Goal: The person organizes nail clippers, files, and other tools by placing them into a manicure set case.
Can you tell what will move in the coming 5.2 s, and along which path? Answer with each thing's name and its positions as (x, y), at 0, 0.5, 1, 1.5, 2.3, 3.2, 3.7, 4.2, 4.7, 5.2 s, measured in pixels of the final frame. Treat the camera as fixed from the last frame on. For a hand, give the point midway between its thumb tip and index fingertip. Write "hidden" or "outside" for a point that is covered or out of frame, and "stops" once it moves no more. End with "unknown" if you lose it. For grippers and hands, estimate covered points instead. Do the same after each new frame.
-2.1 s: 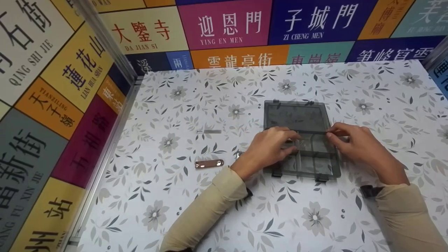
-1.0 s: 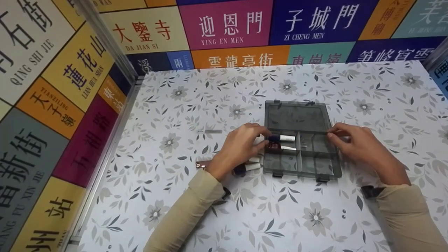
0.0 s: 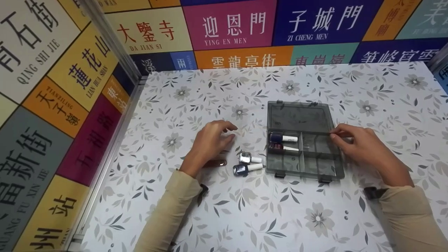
small metal nail file: (215, 131) (215, 131) (219, 131) (219, 133) (216, 132) (218, 132) (222, 133) (229, 134) (236, 134) (248, 134)
left hand: (239, 130) (231, 128) (223, 128) (223, 129) (219, 130) (222, 130) (226, 129) (233, 131) (238, 131) (248, 130)

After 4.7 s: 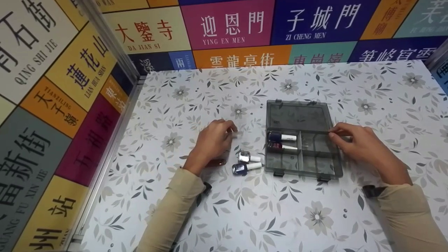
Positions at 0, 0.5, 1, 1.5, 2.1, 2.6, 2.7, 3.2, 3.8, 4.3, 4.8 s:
small metal nail file: (234, 133) (246, 133) (252, 132) (261, 132) (275, 134) (286, 136) (289, 136) (295, 137) (305, 138) (314, 141) (323, 144)
left hand: (237, 130) (247, 130) (253, 131) (262, 131) (276, 133) (286, 134) (288, 134) (295, 134) (308, 136) (317, 139) (324, 142)

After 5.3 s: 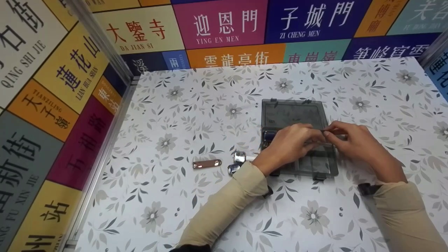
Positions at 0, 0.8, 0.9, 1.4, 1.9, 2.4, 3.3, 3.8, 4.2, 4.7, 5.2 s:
left hand: (326, 141) (322, 140) (320, 139) (310, 137) (291, 136) (274, 138) (254, 146) (252, 151) (252, 156) (252, 154) (251, 152)

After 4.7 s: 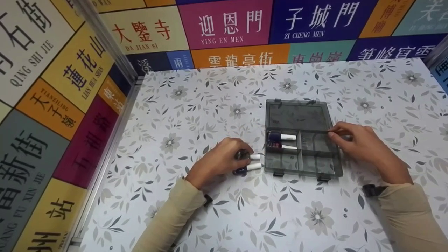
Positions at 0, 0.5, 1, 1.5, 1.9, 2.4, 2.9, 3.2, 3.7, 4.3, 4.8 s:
silver glitter nail polish bottle: (249, 156) (249, 153) (252, 148) (259, 149) (268, 148) (277, 150) (281, 153) (281, 154) (281, 160) stops
left hand: (256, 154) (255, 152) (259, 146) (266, 146) (274, 145) (283, 148) (287, 151) (286, 151) (279, 149) (263, 152) (261, 163)

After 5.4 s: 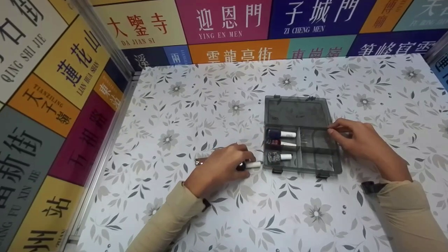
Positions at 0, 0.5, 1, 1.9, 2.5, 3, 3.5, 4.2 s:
dark blue nail polish bottle with white cap: (248, 165) (246, 165) (248, 158) (266, 154) (279, 153) (287, 157) (286, 164) (282, 164)
left hand: (255, 165) (253, 163) (255, 158) (270, 151) (282, 152) (288, 156) (292, 157) (285, 154)

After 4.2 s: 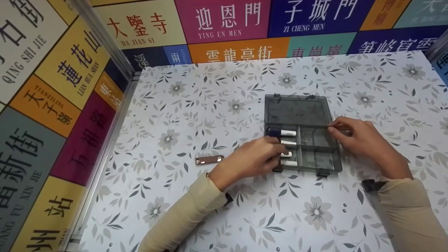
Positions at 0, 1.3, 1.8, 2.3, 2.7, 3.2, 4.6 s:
brown and silver nail clipper: (209, 160) hidden (217, 159) (218, 157) (223, 154) (234, 149) (305, 146)
left hand: (285, 153) (248, 152) (232, 152) (225, 155) (229, 154) (239, 150) (304, 145)

